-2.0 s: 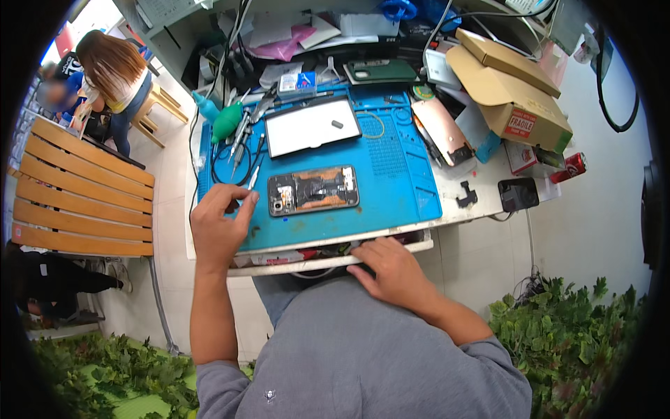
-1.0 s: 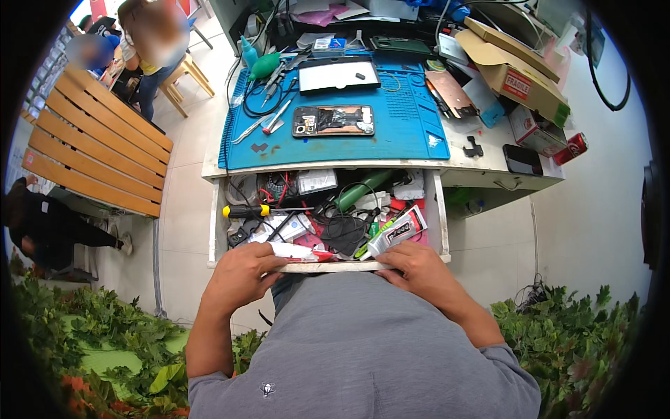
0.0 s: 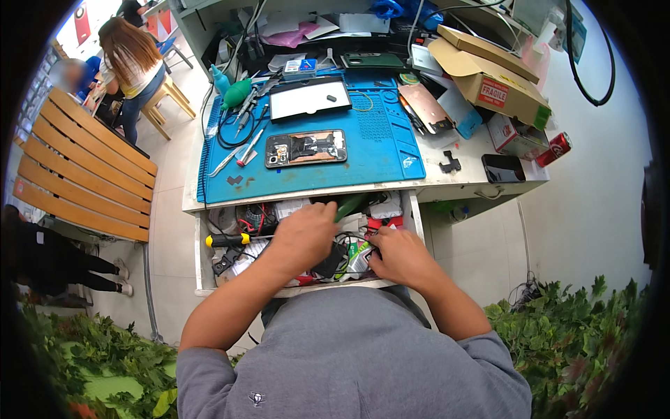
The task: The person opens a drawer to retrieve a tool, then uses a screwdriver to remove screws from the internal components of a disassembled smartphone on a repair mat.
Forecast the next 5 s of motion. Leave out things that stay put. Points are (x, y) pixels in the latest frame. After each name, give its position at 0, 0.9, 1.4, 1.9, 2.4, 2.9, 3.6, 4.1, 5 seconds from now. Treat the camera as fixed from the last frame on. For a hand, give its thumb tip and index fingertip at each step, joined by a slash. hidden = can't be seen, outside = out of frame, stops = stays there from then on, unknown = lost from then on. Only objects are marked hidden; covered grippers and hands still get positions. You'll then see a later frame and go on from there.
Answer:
white desk drawer: (309, 247) (298, 215) stops
green electric screwdriver tool: (347, 207) (267, 244) (281, 234) (283, 222) (231, 167) (198, 194) (225, 173) (229, 170) (227, 181)
left hand: (335, 229)/(331, 209) (263, 261)/(266, 239) (285, 251)/(290, 230) (272, 213)/(301, 216) (222, 159)/(239, 152) (183, 186)/(202, 169) (216, 166)/(228, 159) (223, 166)/(233, 159) (220, 171)/(234, 168)
right hand: (375, 255)/(373, 240) (329, 209)/(328, 206) (319, 165)/(325, 174) (346, 114)/(347, 129) (315, 164)/(308, 155) (253, 179)/(255, 173) (311, 153)/(299, 140) (354, 146)/(353, 134) (339, 179)/(335, 126)

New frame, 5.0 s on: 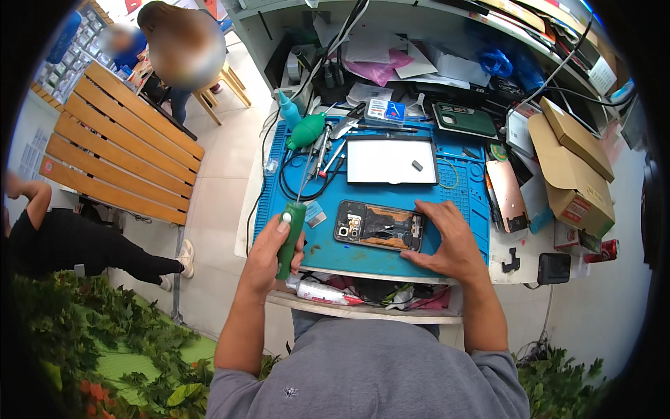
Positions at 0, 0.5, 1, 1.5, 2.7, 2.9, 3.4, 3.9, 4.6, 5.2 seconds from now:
green electric screwdriver tool: (290, 233) (291, 249) (293, 250) (293, 251) (299, 238) (301, 238) (297, 240) (295, 247) stops
left hand: (285, 226)/(300, 220) (296, 251)/(284, 241) (300, 252)/(289, 242) (298, 252)/(287, 242) (296, 252)/(308, 222) (296, 248)/(308, 223) (296, 240)/(304, 216) (302, 249)/(292, 232) (303, 249)/(295, 236) (301, 250)/(294, 237)
right hand: (407, 254)/(418, 200) (400, 264)/(416, 215) (399, 265)/(416, 221) (398, 269)/(415, 228) (402, 249)/(419, 215) (402, 249)/(419, 215) (400, 259)/(417, 216) (395, 276)/(409, 228) stops

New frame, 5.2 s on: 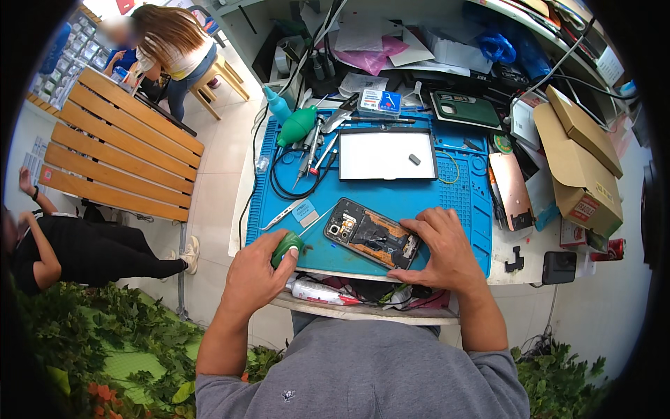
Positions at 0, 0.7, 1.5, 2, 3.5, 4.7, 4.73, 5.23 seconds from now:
green electric screwdriver tool: (288, 248) (284, 237) (288, 227) (283, 227) (301, 224) (331, 239) (331, 239) (336, 241)
left hand: (295, 251)/(288, 236) (290, 240)/(284, 221) (295, 233)/(293, 211) (289, 232)/(288, 211) (306, 230)/(306, 208) (338, 246)/(334, 223) stops
right hand: (392, 276)/(405, 226) (392, 272)/(406, 225) (406, 256)/(407, 209) (407, 256)/(408, 209) (405, 255)/(410, 203) (403, 256)/(411, 201) (403, 256)/(410, 202) (402, 257)/(390, 224)

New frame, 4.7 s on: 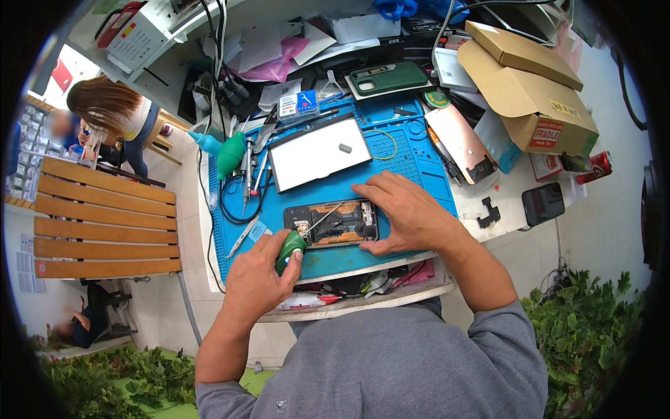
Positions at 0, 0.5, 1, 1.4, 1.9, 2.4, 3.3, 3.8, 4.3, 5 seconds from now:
green electric screwdriver tool: (291, 249) (295, 250) (284, 254) (286, 254) (287, 255) (282, 256) (284, 259) (287, 258) (287, 257) (274, 260)
left hand: (298, 254)/(289, 234) (301, 254)/(292, 232) (292, 258)/(283, 235) (292, 259)/(282, 237) (293, 259)/(282, 238) (290, 262)/(280, 239) (294, 263)/(282, 242) (295, 262)/(282, 241) (295, 262)/(284, 242) (283, 264)/(271, 243)
right hand: (367, 244)/(355, 190) (366, 245)/(342, 218) (365, 246)/(343, 218) (367, 245)/(343, 219) (367, 244)/(344, 219) (370, 244)/(352, 212) (344, 281)/(335, 233) (344, 282)/(336, 233) (346, 283)/(335, 233) (346, 277)/(334, 230)

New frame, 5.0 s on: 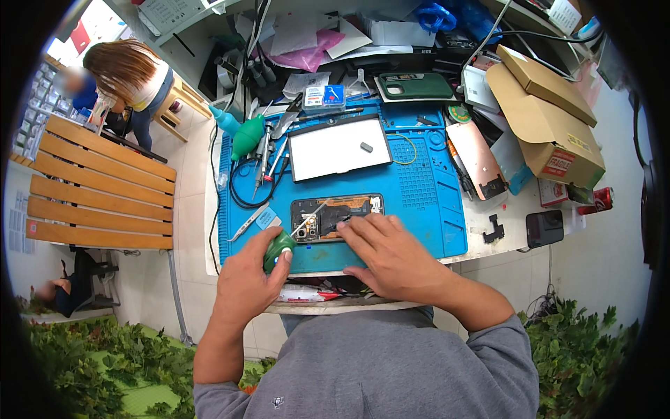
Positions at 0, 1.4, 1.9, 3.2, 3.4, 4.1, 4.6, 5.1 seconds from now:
green electric screwdriver tool: (280, 249) (312, 235) (308, 239) (258, 249) (255, 250) (261, 299) (290, 235) (305, 218)
left hand: (289, 255)/(279, 232) (318, 243)/(313, 217) (313, 246)/(307, 222) (268, 252)/(259, 231) (264, 252)/(255, 232) (272, 313)/(280, 286) (296, 246)/(296, 218) (309, 227)/(310, 201)
right hand: (350, 275)/(345, 227) (383, 300)/(382, 279) (378, 287)/(374, 248) (379, 284)/(376, 245) (379, 283)/(375, 244) (378, 315)/(396, 309) (365, 287)/(360, 256) (359, 278)/(367, 238)

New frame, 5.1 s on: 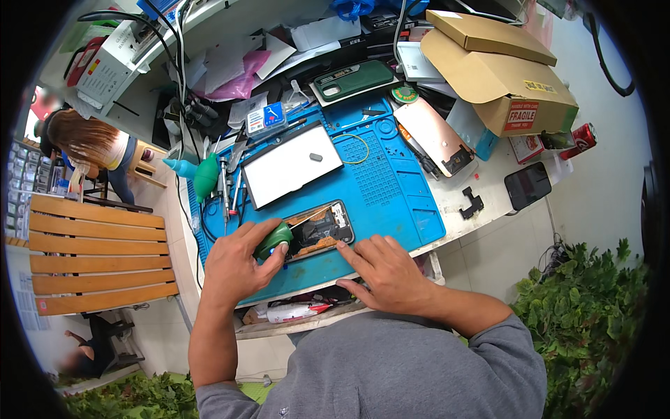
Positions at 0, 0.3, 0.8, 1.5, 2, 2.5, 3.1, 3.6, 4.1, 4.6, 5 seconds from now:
green electric screwdriver tool: (274, 241) (275, 243) (277, 251) (278, 255) (280, 258) (282, 260) (283, 258) (283, 264) (280, 317) (259, 252) (265, 247)
left hand: (280, 248)/(276, 224) (282, 252)/(279, 226) (284, 259)/(282, 232) (287, 263)/(283, 238) (288, 267)/(285, 240) (288, 270)/(285, 243) (292, 266)/(285, 238) (292, 274)/(287, 246) (286, 331)/(296, 301) (285, 282)/(259, 222) (289, 279)/(263, 233)
right hand: (343, 285)/(340, 245) (343, 285)/(340, 246) (343, 285)/(340, 245) (343, 285)/(340, 244) (344, 284)/(340, 246) (344, 285)/(341, 246) (345, 284)/(341, 245) (346, 282)/(342, 246) (371, 316)/(378, 313) (370, 306)/(361, 280) (335, 317)/(331, 259)

